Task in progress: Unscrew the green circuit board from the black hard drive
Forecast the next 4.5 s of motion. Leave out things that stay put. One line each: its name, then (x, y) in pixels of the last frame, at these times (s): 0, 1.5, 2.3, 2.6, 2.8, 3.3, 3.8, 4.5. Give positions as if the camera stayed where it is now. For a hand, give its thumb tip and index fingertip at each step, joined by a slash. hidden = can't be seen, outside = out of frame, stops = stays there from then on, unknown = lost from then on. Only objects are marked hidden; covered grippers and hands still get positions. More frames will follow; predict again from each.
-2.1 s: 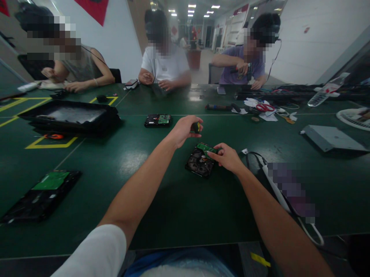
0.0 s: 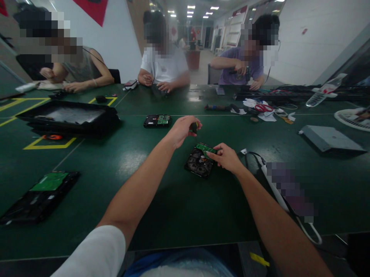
black and yellow screwdriver: (194, 129) (197, 130) (197, 131) (197, 131) (198, 130) (200, 131) (197, 125) (201, 125)
left hand: (198, 119)/(199, 123) (202, 120)/(202, 124) (202, 121)/(202, 125) (201, 121)/(202, 125) (202, 120)/(202, 125) (204, 122)/(203, 127) (201, 121)/(205, 122) (206, 121)/(208, 116)

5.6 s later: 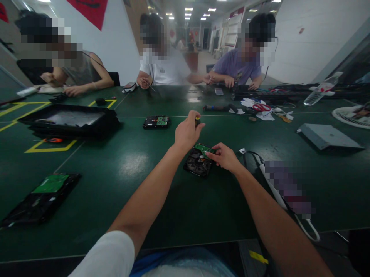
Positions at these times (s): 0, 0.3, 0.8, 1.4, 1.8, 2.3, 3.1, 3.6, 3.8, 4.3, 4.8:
black and yellow screwdriver: (197, 122) (198, 123) (197, 124) (197, 124) (195, 123) (197, 123) (195, 124) (197, 129) stops
left hand: (203, 125)/(201, 117) (201, 124)/(203, 118) (202, 124)/(200, 115) (195, 123)/(202, 115) (201, 124)/(196, 115) (201, 125)/(200, 118) (205, 120)/(203, 121) (199, 119)/(201, 121) (199, 119)/(202, 123) (201, 120)/(203, 125) (200, 121)/(203, 126)

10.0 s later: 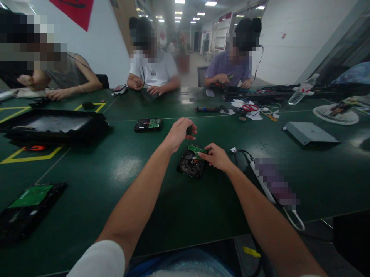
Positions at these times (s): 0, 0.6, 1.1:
right hand: (199, 154)/(205, 151) (200, 153)/(205, 148) (206, 145)/(211, 140)

